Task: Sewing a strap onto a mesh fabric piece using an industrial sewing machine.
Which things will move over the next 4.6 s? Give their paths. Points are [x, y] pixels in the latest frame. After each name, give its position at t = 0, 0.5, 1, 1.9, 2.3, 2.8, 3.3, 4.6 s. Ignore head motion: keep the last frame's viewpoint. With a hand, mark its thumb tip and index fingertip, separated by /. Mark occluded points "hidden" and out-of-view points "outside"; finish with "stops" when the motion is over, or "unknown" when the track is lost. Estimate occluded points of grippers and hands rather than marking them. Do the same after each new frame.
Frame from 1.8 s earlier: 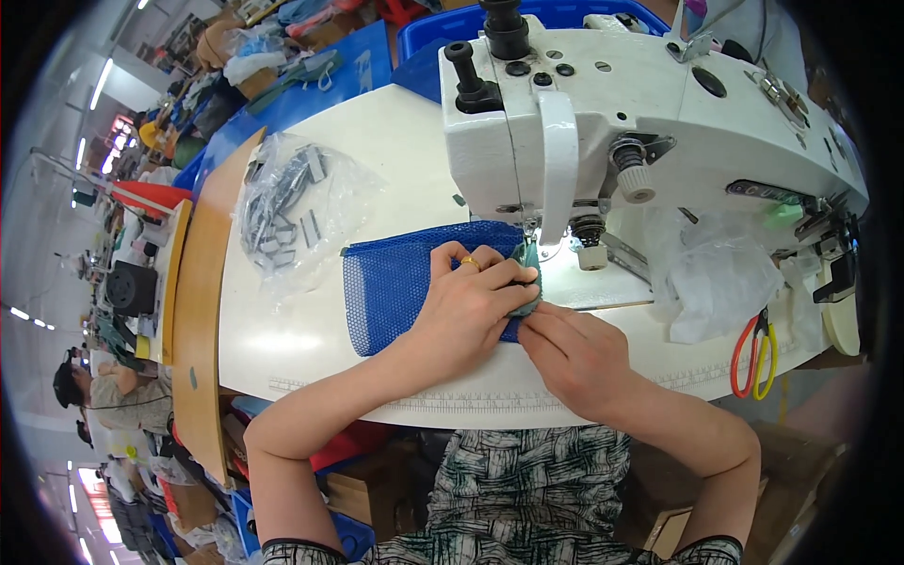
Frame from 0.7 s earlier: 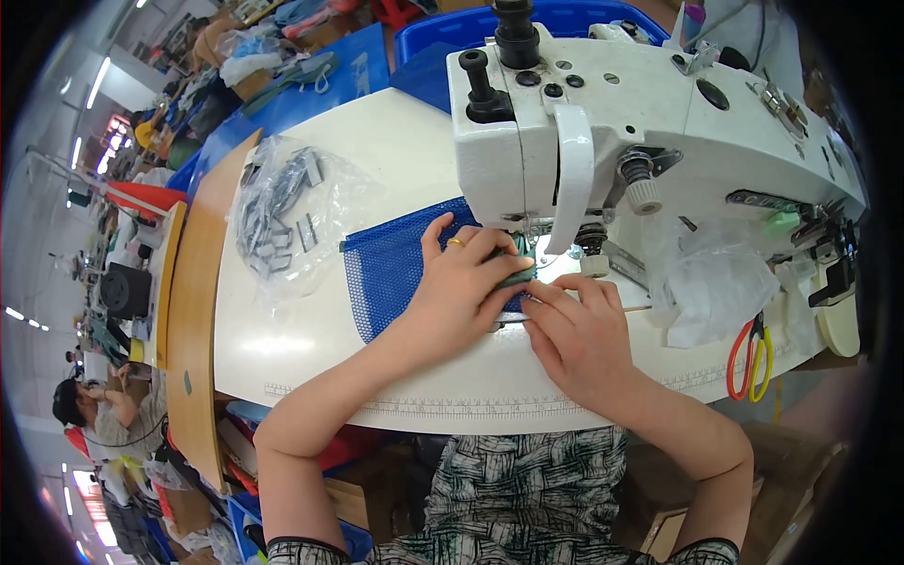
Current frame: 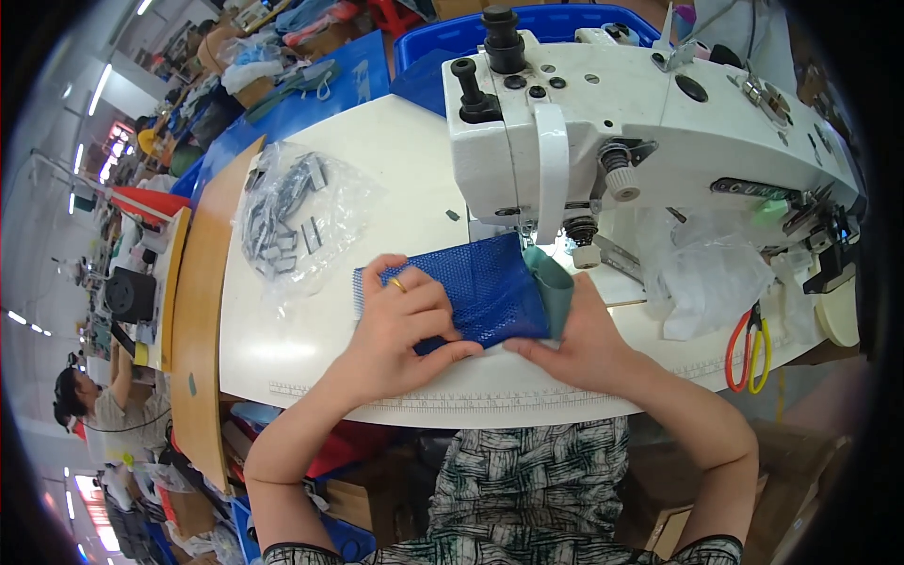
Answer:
blue mesh pouch with green fabric trim: [466, 292] [440, 283] [433, 288] [432, 301] [428, 292] stops
left hand: [465, 343]/[450, 343] [540, 333]/[532, 295] [507, 289]/[512, 273] [504, 301]/[529, 284] [500, 293]/[523, 280] [498, 271]/[510, 258] [507, 271]/[517, 255] [512, 273]/[511, 247]
right hand: [516, 344]/[515, 315] [529, 349]/[528, 332] [531, 350]/[523, 326] [537, 344]/[530, 320] [540, 343]/[529, 317] [533, 288]/[545, 280] [526, 264]/[544, 265] [533, 270]/[536, 264]

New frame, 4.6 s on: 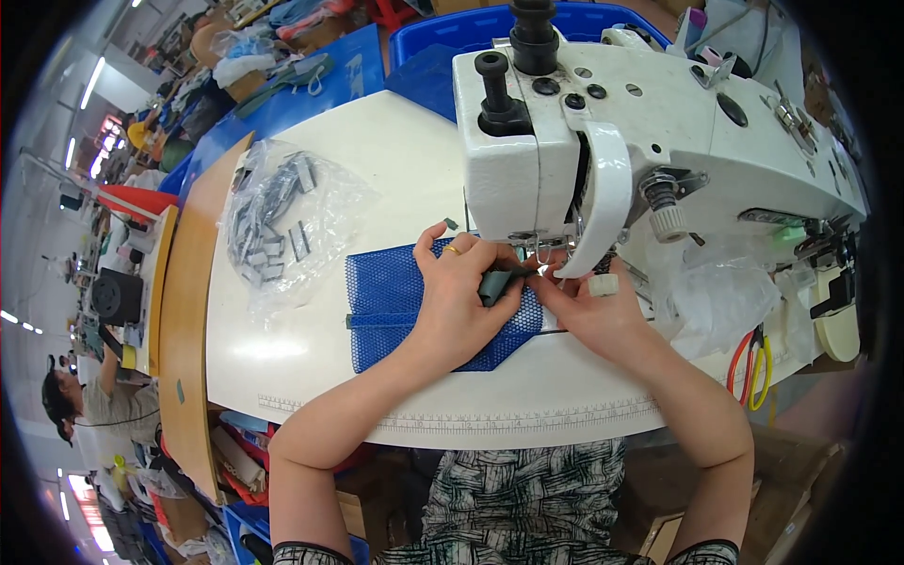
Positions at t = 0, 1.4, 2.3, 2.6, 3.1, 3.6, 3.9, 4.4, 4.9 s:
blue mesh pouch with green fabric trim: [428, 304] [427, 303] [427, 295] [427, 296] [427, 302] [425, 293] [435, 283] [449, 243] [443, 244]
left hand: [515, 287]/[514, 259] [519, 283]/[512, 276] [492, 299]/[522, 292] [490, 302]/[523, 293] [489, 301]/[531, 288] [501, 284]/[521, 279] [511, 276]/[526, 271] [550, 247]/[543, 217] [596, 281]/[579, 246]
right hand: [537, 283]/[539, 277] [541, 274]/[550, 269] [540, 349]/[539, 327] [545, 347]/[535, 330] [547, 350]/[540, 336] [551, 330]/[541, 314] [559, 326]/[550, 300] [562, 306]/[570, 285] [574, 279]/[578, 264]

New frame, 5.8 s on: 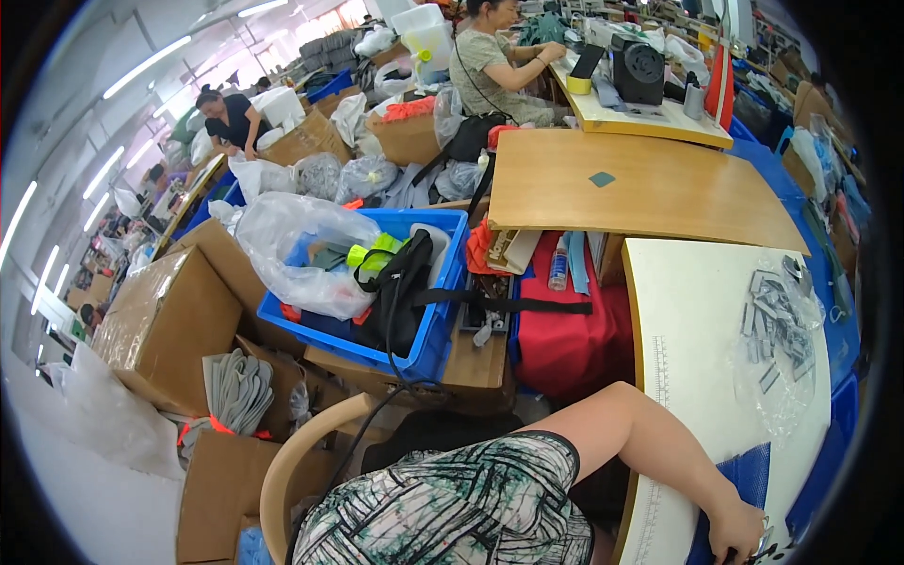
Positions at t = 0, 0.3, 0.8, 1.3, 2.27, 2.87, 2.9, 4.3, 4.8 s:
blue mesh pouch with green fabric trim: [744, 492] [728, 503] [729, 482] [725, 510] [721, 509] [725, 514] [724, 514] [727, 514] [728, 508]
left hand: outside outside outside/[708, 548] outside outside outside/[690, 564] outside outside [699, 564]/[700, 559]

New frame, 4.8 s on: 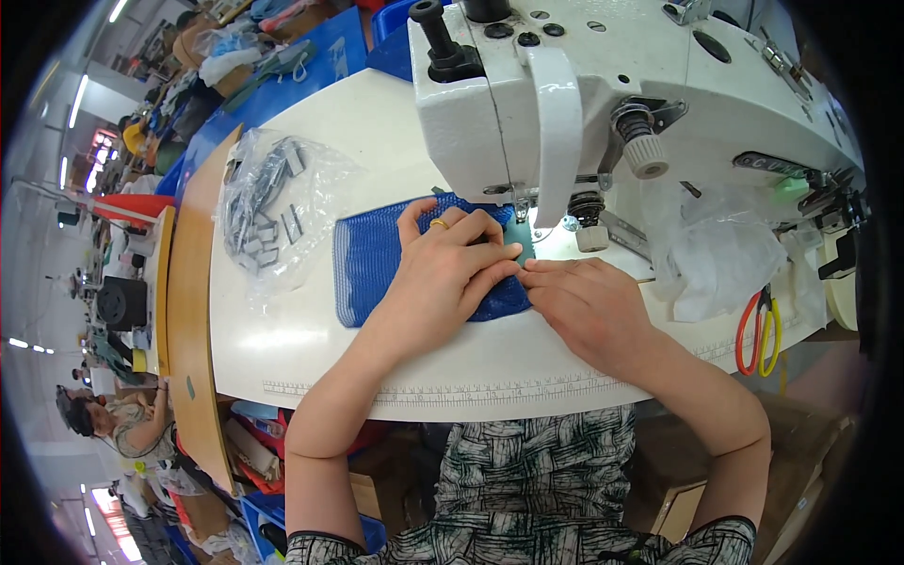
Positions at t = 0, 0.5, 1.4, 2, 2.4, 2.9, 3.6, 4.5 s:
blue mesh pouch with green fabric trim: [417, 261] [417, 250] [414, 225] [405, 249] [385, 258] [410, 318] [420, 348] [429, 341]
left hand: [508, 268]/[506, 260] [509, 290]/[513, 274] [502, 251]/[509, 234] [486, 324]/[450, 333] [457, 330]/[438, 291] [405, 320]/[403, 316] [396, 293]/[407, 297] [431, 307]/[431, 302]
right hand: [545, 311]/[535, 294] [547, 307]/[535, 285] [548, 291]/[549, 280] [539, 305]/[525, 279] [490, 271]/[458, 243] [460, 288]/[462, 279] [467, 345]/[454, 315] [467, 311]/[461, 298]

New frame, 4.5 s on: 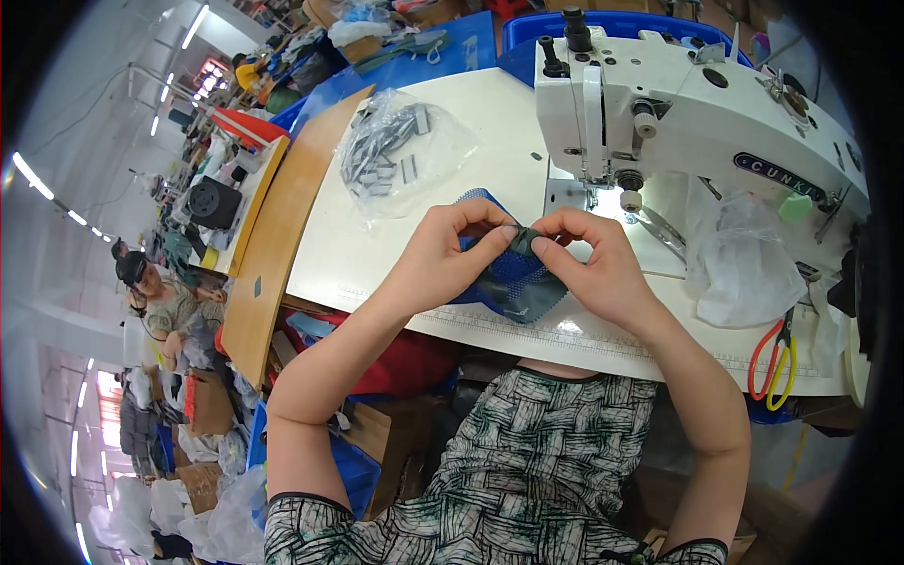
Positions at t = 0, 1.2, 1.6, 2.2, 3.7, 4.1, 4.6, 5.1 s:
blue mesh pouch with green fabric trim: [501, 266] [501, 250] [500, 243] [474, 279] [433, 275] [517, 295] [529, 294] [523, 287]
left hand: [511, 237]/[511, 237] [511, 243]/[512, 238] [522, 255]/[518, 235] [493, 260]/[513, 241] [477, 219]/[479, 208] [567, 248]/[562, 226] [555, 252]/[560, 233] [574, 282]/[604, 246]
right hand: [536, 248]/[533, 241] [546, 247]/[542, 228] [539, 245]/[543, 233] [550, 262]/[546, 254] [505, 265]/[513, 251] [602, 283]/[603, 268] [600, 292]/[590, 269] [604, 292]/[598, 278]

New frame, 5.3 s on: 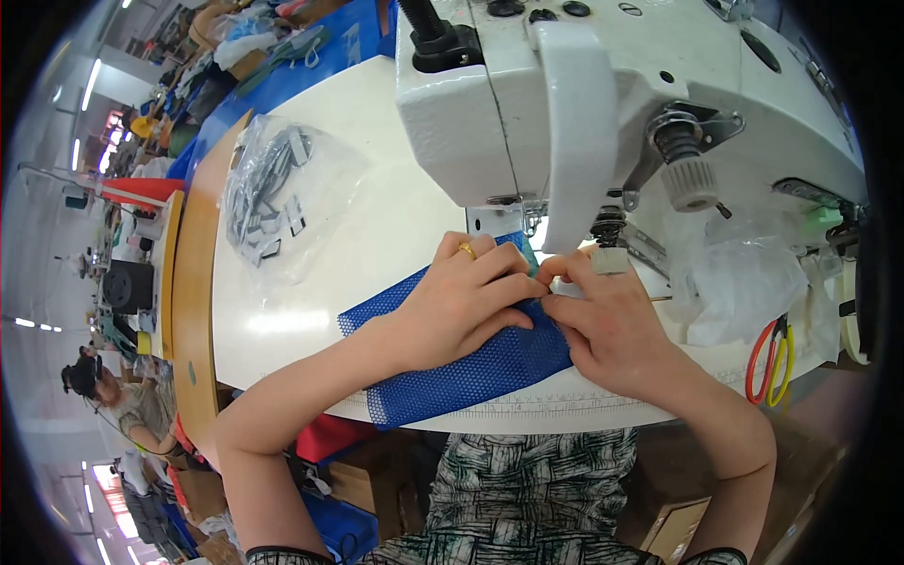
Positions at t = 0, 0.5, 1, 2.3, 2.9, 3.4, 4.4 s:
left hand: [516, 326]/[535, 296] [511, 297]/[500, 291] [513, 296]/[524, 286] [526, 272]/[528, 271] [530, 272]/[529, 270] [524, 288]/[528, 278] [510, 304]/[515, 286]
right hand: [562, 326]/[549, 310] [560, 325]/[537, 298] [533, 335]/[560, 321] [565, 297]/[565, 282] [557, 287]/[557, 277] [553, 314]/[551, 302] [552, 317]/[543, 292]

